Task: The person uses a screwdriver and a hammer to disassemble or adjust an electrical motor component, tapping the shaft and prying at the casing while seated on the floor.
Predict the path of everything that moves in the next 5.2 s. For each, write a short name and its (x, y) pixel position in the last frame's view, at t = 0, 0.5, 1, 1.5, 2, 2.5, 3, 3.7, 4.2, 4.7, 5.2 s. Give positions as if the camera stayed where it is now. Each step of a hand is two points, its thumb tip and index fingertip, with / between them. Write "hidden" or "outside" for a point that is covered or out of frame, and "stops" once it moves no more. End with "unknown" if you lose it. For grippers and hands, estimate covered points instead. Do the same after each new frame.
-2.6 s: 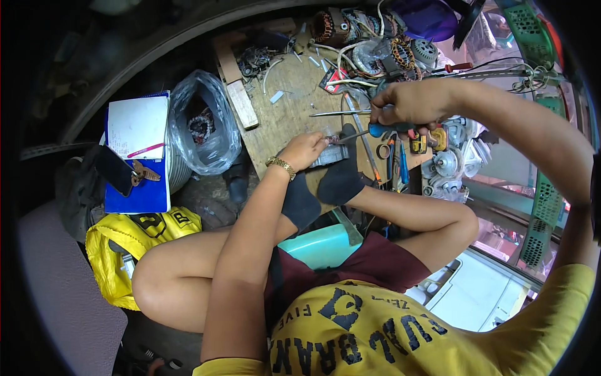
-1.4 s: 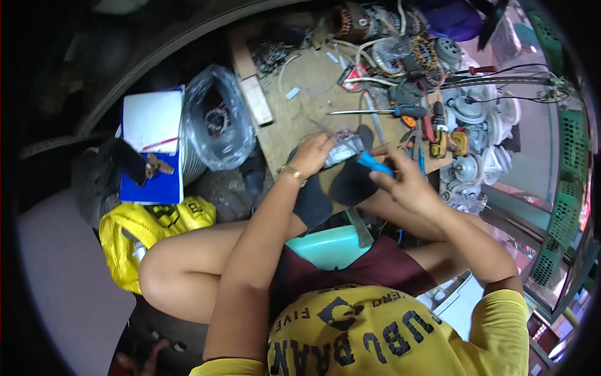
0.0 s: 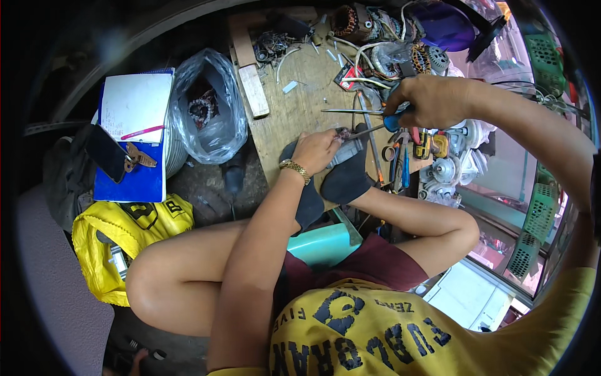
gray ring-shaped motor stator: (346, 149) (345, 150) (334, 141) (319, 134) (352, 199) (356, 213) (360, 220) (348, 204) (326, 186) (358, 190) (355, 196)
screwdriver with bright blue and black handle: (383, 126) (396, 156) (386, 126) (439, 155) (379, 133) (374, 144) (379, 147) stops
claw hammer: (397, 153) (397, 153) (397, 153) (397, 153) (397, 153) (397, 153) (397, 153) (397, 153) (397, 153) (404, 150) (476, 217)
left hand: (340, 143)/(333, 142) (340, 145)/(333, 146) (330, 130)/(328, 132) (320, 120)/(319, 123) (323, 186)/(339, 198) (326, 202)/(343, 213) (330, 203)/(344, 218) (308, 195)/(336, 179) (303, 176)/(323, 167) (335, 173)/(360, 164) (323, 175)/(353, 164)
right hand: (407, 125)/(397, 115) (421, 167)/(409, 151) (409, 136)/(406, 120) (451, 191)/(449, 178) (386, 156)/(393, 145) (383, 157)/(389, 145) (388, 212)/(379, 195) (374, 198)/(365, 181) (415, 141)/(417, 143) (396, 151)/(404, 150) (460, 223)/(455, 215)

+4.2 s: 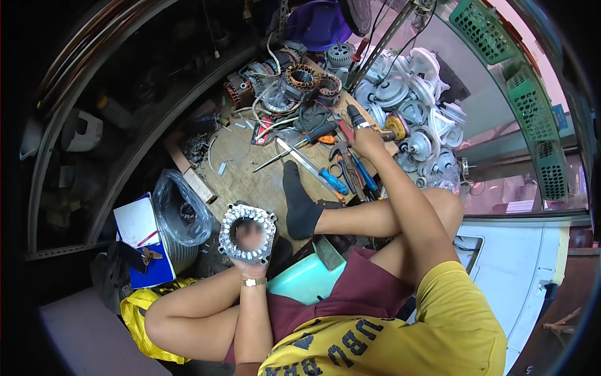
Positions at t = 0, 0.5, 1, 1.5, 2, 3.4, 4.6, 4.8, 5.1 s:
gray ring-shaped motor stator: (247, 233) (258, 225) (265, 230) (268, 236) (274, 228) (272, 248) (275, 237) stops
claw hammer: (346, 166) (338, 160) (310, 187) (400, 163) (440, 230) (310, 198) (296, 227) (477, 186) (283, 223)
left hand: (225, 233)/(236, 221) (232, 222)/(247, 206) (229, 227)/(249, 208) (236, 229)/(254, 216) (238, 228)/(263, 207) (234, 238)/(259, 219) (244, 231)/(271, 215) (236, 233)/(261, 217) (235, 231)/(260, 212)
right hand: (337, 146)/(344, 145) (336, 165)/(346, 158) (330, 203)/(330, 197) (361, 198)/(345, 187) (387, 212)/(367, 190) (333, 220)/(339, 202) (309, 234)/(318, 223) (384, 224)/(364, 202) (299, 232)/(309, 220)

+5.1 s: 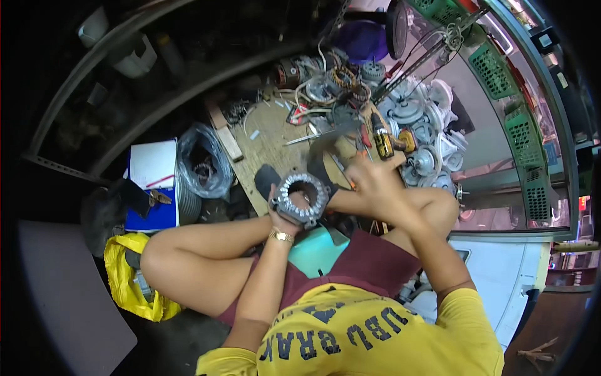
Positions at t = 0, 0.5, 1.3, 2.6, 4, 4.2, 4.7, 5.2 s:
gray ring-shaped motor stator: (300, 198) (293, 197) (291, 195) (296, 191) (298, 189) (296, 189) (303, 183) (296, 183)
claw hammer: (345, 153) (346, 148) (333, 142) (469, 99) (352, 170) (541, 152) (448, 149) (329, 165)
right hand: (351, 168)/(356, 166) (342, 168)/(347, 167) (327, 167)/(333, 156) (419, 143)/(401, 149) (362, 184)/(365, 177) (481, 156)/(457, 150) (404, 163)/(397, 157) (344, 170)/(349, 173)

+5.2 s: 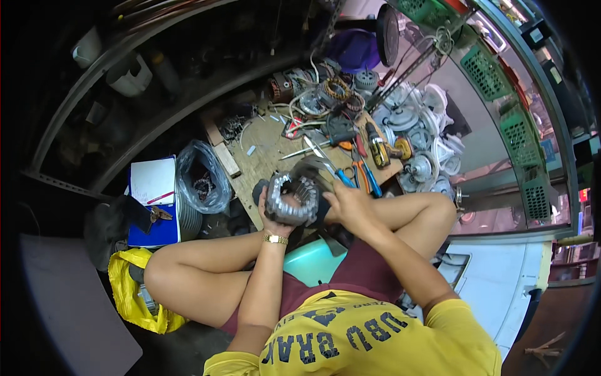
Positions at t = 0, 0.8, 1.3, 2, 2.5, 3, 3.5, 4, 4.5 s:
gray ring-shaped motor stator: (292, 198) (276, 199) (296, 200) (286, 203) (298, 199) (279, 198) (279, 196) (274, 206) (281, 206)
claw hammer: (322, 180) (330, 174) (328, 181) (456, 113) (405, 142) (325, 179) (333, 184) (329, 165) (326, 164)
left hand: (262, 192)/(285, 179) (249, 199)/(279, 181) (252, 193)/(289, 177) (252, 195)/(287, 183) (255, 193)/(290, 181) (251, 193)/(283, 176) (250, 194)/(275, 178) (248, 199)/(269, 182) (254, 201)/(273, 184)
right hand: (336, 185)/(342, 187) (335, 187)/(335, 189) (348, 186)/(349, 188) (400, 143)/(383, 146) (379, 172)/(369, 163) (352, 184)/(358, 181) (340, 200)/(344, 199) (340, 182)/(344, 180) (329, 176)/(333, 172)

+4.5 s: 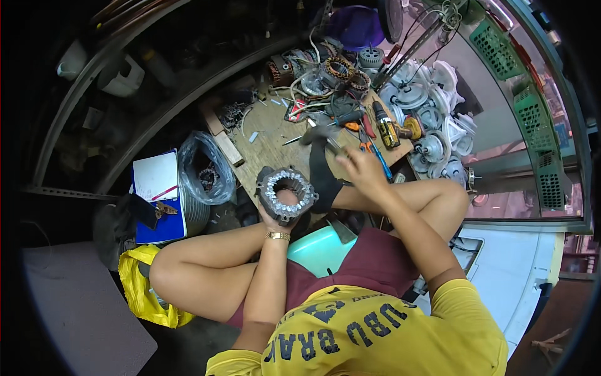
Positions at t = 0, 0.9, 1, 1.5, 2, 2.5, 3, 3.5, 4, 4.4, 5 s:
gray ring-shaped motor stator: (286, 194) (293, 157) (300, 158) (302, 180) (296, 174) (295, 170) (296, 167) (297, 168) (299, 165) (301, 167) (300, 171)
screwdriver with bright blue and black handle: (343, 151) (343, 151) (343, 151) (345, 146) (338, 152) (301, 144) (275, 135) (270, 137) (279, 141) (264, 137) (283, 154)
claw hammer: (332, 148) (366, 145) stops
left hand: (258, 190)/(277, 171) (286, 139)/(293, 134) (298, 145)/(302, 136) (296, 186)/(293, 175) (289, 176)/(293, 169) (290, 163)/(288, 165) (290, 163)/(288, 166) (292, 164)/(291, 167) (293, 159)/(290, 164) (296, 160)/(294, 165) (296, 161)/(295, 167)
right hand: (336, 160)/(340, 155) (348, 163)/(349, 154) (352, 161)/(352, 153) (354, 159)/(357, 151) (363, 162)/(354, 149) (328, 145)/(320, 138) (311, 141)/(302, 138) (321, 145)/(308, 145) (307, 145)/(304, 137) (310, 143)/(301, 142) (334, 175)/(320, 161)

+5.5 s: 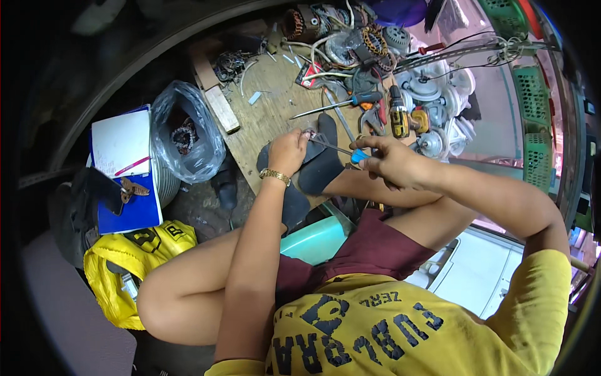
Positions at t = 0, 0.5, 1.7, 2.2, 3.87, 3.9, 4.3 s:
gray ring-shaped motor stator: (313, 148) (312, 145) (313, 146) (296, 133) (315, 150) stops
screwdriver with bright blue and black handle: (351, 153) (350, 172) (352, 145) (333, 150) (367, 148) (367, 148) (365, 163)
left hand: (309, 137)/(301, 143) (306, 134)/(301, 141) (308, 139)/(300, 144) (284, 125)/(282, 128) (311, 150)/(300, 148) (311, 150)/(300, 148) (312, 143)/(298, 146)
right hand: (363, 168)/(354, 151) (360, 198)/(354, 169) (363, 156)/(350, 148) (344, 168)/(335, 144) (384, 156)/(379, 154) (384, 155)/(376, 151) (379, 175)/(370, 156)

